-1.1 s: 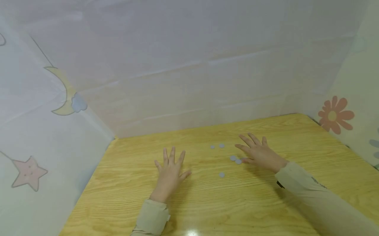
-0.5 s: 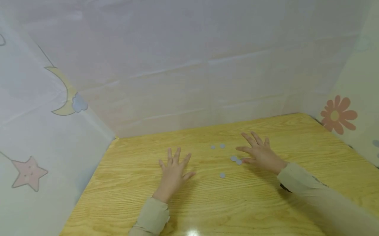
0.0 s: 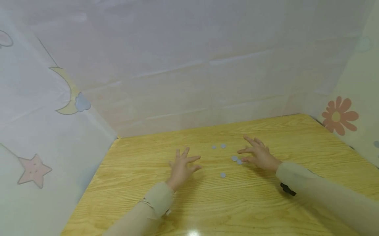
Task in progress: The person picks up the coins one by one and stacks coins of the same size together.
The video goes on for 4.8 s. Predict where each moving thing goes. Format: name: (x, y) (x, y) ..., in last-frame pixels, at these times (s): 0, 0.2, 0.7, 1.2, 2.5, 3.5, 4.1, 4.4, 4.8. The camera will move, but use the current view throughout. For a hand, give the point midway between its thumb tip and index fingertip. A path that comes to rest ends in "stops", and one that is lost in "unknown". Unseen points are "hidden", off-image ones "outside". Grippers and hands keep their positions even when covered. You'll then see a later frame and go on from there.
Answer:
left hand: (205, 163) (210, 165) (222, 164) (234, 165) (250, 164) stops
right hand: (244, 158) (244, 158) (247, 158) (250, 161) (250, 163) (251, 164) stops

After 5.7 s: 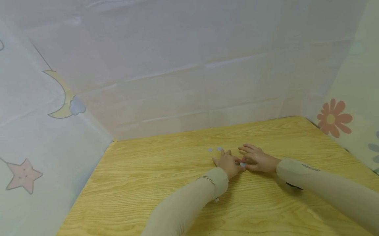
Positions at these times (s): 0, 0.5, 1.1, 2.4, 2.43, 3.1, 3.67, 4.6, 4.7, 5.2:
large silver coin: (243, 165) (243, 165) (246, 164) (254, 170) (254, 170) (260, 175) (263, 178) (269, 181) (269, 181) (271, 184)
left hand: (248, 166) (249, 166) (252, 166) (260, 172) (260, 172) (265, 178) (269, 181) (274, 184) (274, 185) (265, 183)
right hand: (248, 168) (248, 167) (251, 168) (260, 173) (260, 173) (266, 179) (269, 183) (275, 186) (275, 187) (277, 189)

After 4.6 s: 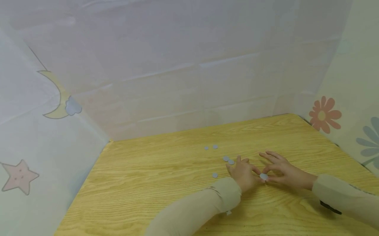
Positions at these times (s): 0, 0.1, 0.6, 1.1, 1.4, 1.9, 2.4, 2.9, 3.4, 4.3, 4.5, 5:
left hand: (268, 179) (269, 180) (260, 179) (244, 174) (233, 169) (227, 160) (227, 158) (229, 159) (232, 160) (231, 161) stops

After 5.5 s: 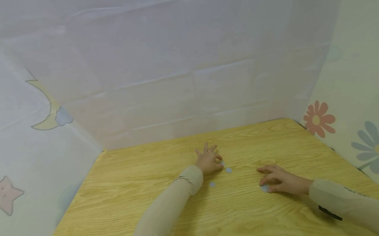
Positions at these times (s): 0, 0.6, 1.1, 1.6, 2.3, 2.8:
large silver coin: (221, 164) (221, 164) (223, 165) (223, 165) (226, 168) (230, 173)
left hand: (226, 166) (225, 167) (226, 167) (226, 168) (228, 171) (233, 176)

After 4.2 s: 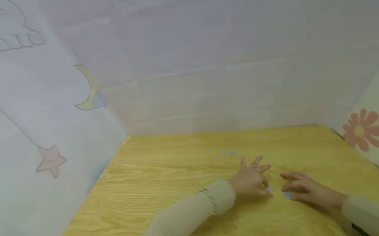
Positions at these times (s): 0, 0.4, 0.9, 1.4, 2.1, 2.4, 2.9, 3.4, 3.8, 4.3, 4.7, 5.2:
large silver coin: (269, 190) (276, 194) (282, 194) (284, 193) (288, 193) stops
left hand: (273, 194) (280, 199) (285, 200) (290, 196) (293, 197) (291, 194) (290, 196) (290, 196) (290, 196) (290, 194) (286, 196) (280, 191)

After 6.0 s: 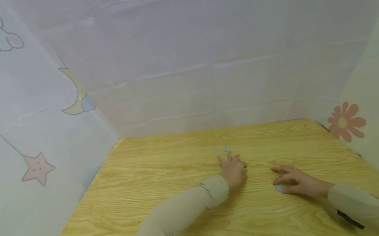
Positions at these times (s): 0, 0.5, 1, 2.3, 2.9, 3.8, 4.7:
large silver coin: (241, 167) (241, 167) (241, 167) (242, 171) (244, 175) (249, 180) (257, 185)
left hand: (251, 173) (244, 167) (247, 167) (247, 174) (248, 178) (253, 183) (262, 188)

